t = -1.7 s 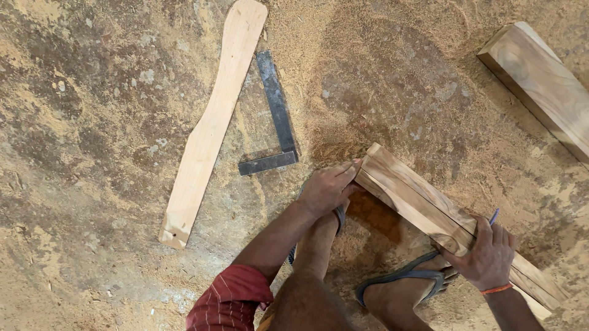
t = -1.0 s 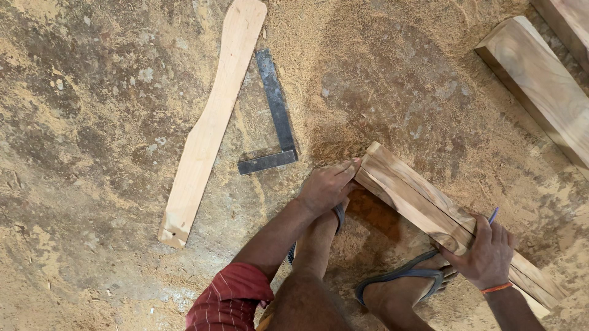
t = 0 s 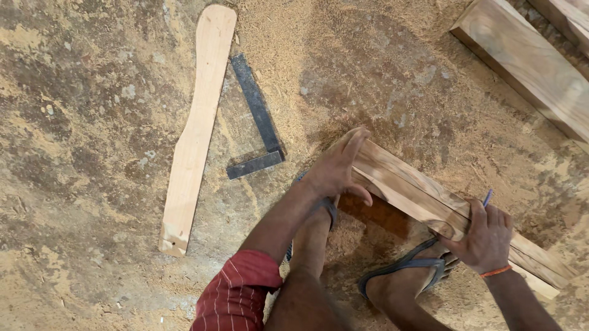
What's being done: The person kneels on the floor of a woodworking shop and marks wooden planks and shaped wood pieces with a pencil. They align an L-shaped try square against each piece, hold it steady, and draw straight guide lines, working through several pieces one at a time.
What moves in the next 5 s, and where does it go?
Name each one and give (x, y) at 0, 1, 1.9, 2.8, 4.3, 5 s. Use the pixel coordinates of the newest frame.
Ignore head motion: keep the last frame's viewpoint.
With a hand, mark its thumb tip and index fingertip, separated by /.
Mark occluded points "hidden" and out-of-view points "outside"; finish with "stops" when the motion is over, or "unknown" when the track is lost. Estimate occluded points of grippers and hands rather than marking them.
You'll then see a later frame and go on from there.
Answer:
dark metal L-shaped try square: (262, 120) (262, 120) (297, 130) (337, 136) (342, 144) (342, 152)
purple pencil: (487, 200) (464, 171) stops
left hand: (372, 203)/(368, 130) (373, 182)/(344, 106) (293, 181)/(301, 173) (321, 183)/(328, 177) (320, 189)/(321, 178) (316, 195)/(322, 182)
right hand: (435, 235)/(471, 201) (409, 207)/(449, 169) (411, 207)/(452, 170) (409, 208)/(449, 172) stops

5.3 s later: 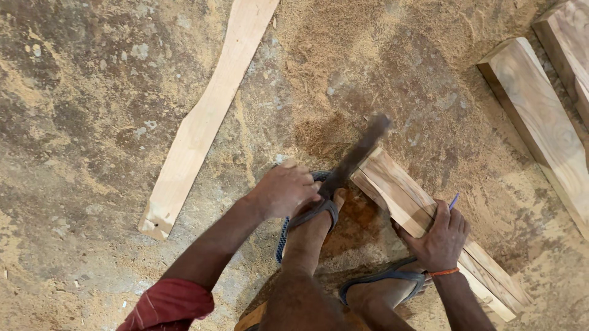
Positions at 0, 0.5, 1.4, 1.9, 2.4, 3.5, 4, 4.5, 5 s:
dark metal L-shaped try square: (351, 163) (355, 163) (278, 133) (264, 132) (263, 131) (347, 166) (351, 168) stops
purple pencil: (453, 203) (457, 202) (440, 205) (419, 204) (409, 202) stops
left hand: (311, 201)/(316, 192) (317, 203)/(317, 195) (367, 224)/(382, 181) (254, 179)/(246, 150) (244, 178)/(246, 153) (300, 203)/(313, 184) (301, 205)/(324, 184) (304, 211)/(329, 186) (304, 209)/(325, 184)
right hand: (396, 225)/(438, 200) (400, 226)/(443, 198) (390, 230)/(427, 202) (381, 232)/(412, 203) (372, 233)/(405, 202) (369, 232)/(401, 203) stops

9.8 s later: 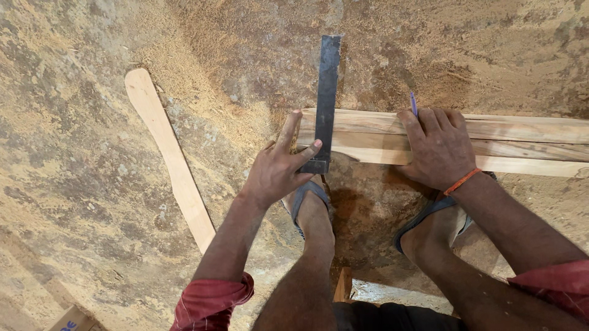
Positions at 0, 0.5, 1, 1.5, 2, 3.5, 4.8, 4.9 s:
dark metal L-shaped try square: (326, 112) (327, 110) (328, 109) (330, 105) (331, 106) (331, 104) (336, 104) (337, 104)
purple pencil: (414, 106) (416, 103) (417, 101) (419, 97) (419, 96) (417, 96) (427, 93) (427, 92)
left hand: (313, 178)/(319, 146) (316, 176)/(321, 144) (314, 175)/(321, 142) (316, 174)/(324, 139) (315, 170)/(325, 136) (311, 167)/(325, 135) (319, 167)/(331, 131) (317, 170)/(329, 133)
right hand: (393, 164)/(404, 112) (392, 161)/(405, 111) (388, 164)/(407, 110) (397, 152)/(408, 106) (390, 153)/(408, 104) (390, 160)/(406, 103) (400, 155)/(419, 101) (393, 157)/(419, 100)

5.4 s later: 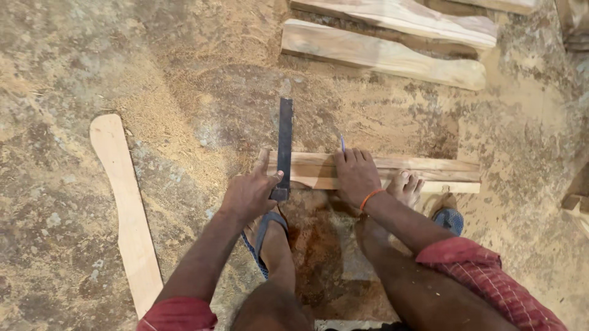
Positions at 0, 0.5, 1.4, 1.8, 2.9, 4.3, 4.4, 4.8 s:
purple pencil: (342, 145) (339, 147) (340, 147) (340, 147) (341, 149) (300, 150) stops
left hand: (274, 206)/(280, 176) (269, 205)/(279, 182) (268, 207)/(278, 180) (267, 209)/(278, 181) stops
right hand: (337, 182)/(342, 154) (341, 178)/(339, 156) (338, 180)/(337, 152) (335, 188)/(337, 155) (337, 192)/(337, 156) (293, 204)/(296, 151) stops

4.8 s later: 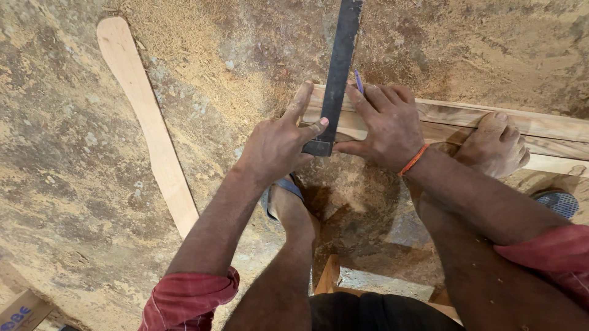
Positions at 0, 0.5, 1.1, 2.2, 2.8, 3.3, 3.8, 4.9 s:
purple pencil: (359, 84) (359, 83) (359, 83) (396, 80) (404, 119) (383, 124) (373, 137) (384, 118)
left hand: (306, 161)/(326, 126) (307, 161)/(323, 127) (307, 163)/(326, 128) (308, 160)/(327, 123) (306, 158)/(327, 122) (301, 149)/(330, 124) (307, 156)/(326, 123) (304, 154)/(329, 122)
right hand: (335, 154)/(351, 87) (333, 157)/(351, 88) (333, 155)/(352, 88) (399, 106)/(388, 99) (383, 116)/(371, 113) (365, 119)/(372, 122) (363, 139)/(363, 139) (358, 116)/(367, 122)

